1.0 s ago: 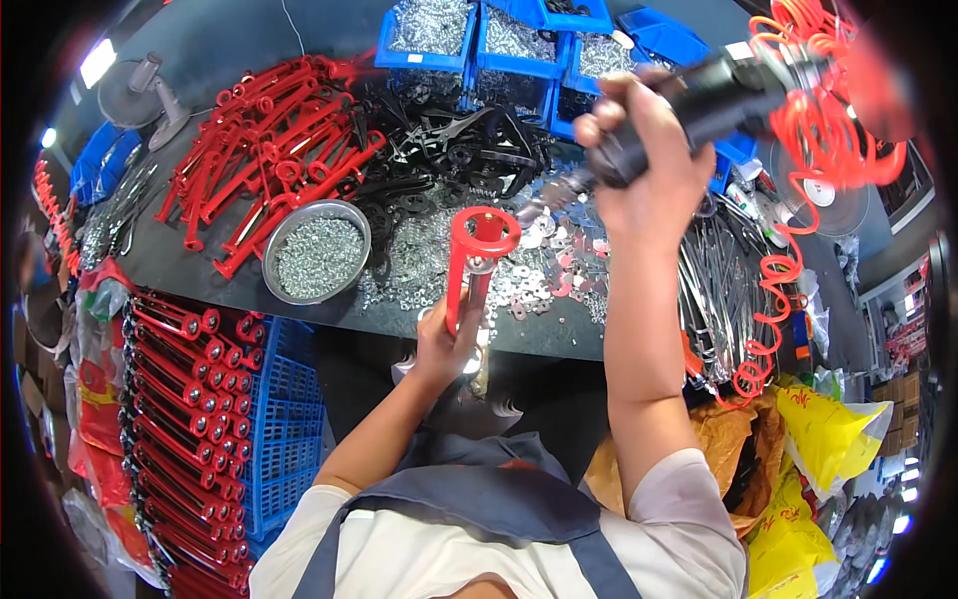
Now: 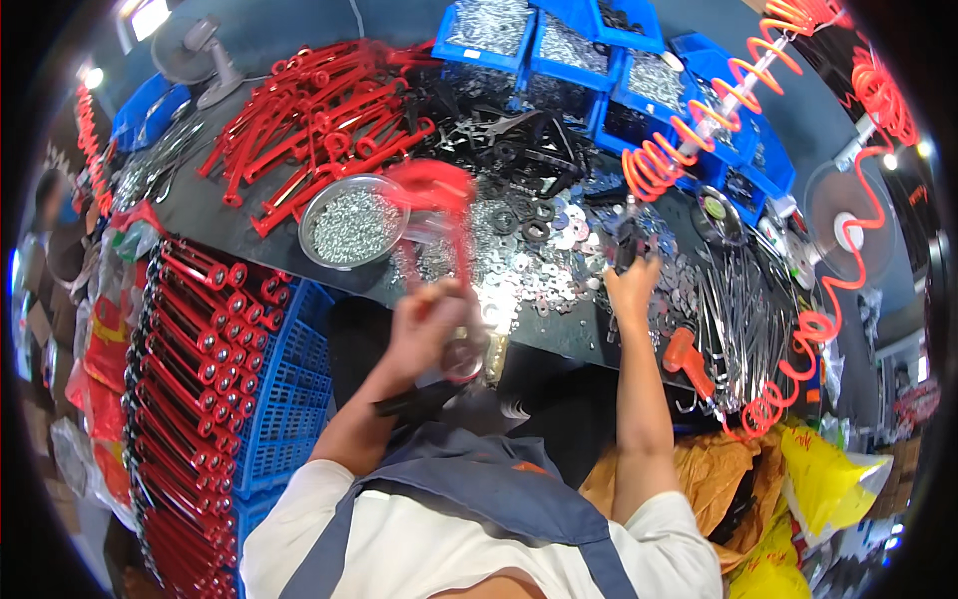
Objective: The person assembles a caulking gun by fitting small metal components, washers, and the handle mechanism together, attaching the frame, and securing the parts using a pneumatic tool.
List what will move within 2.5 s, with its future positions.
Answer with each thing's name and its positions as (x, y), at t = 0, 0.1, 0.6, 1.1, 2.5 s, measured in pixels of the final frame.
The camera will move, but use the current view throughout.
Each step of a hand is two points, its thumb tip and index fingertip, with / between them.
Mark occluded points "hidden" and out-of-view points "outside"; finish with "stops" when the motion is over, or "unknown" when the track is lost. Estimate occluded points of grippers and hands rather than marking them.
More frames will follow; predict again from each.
red caulking gun with black handle: (446, 285) (379, 300) (348, 288) (284, 435) (179, 510)
black pneumatic screwdriver with coiled orange hose: (629, 240) (668, 273) stops
left hand: (454, 295)/(469, 297) (389, 283)/(417, 283) (324, 265)/(354, 258) (290, 474)/(278, 422) (170, 489)/(155, 506)
right hand: (605, 266)/(632, 248) (570, 290)/(600, 248) (463, 363)/(449, 319) (396, 428)/(339, 414) (383, 453)/(364, 432)

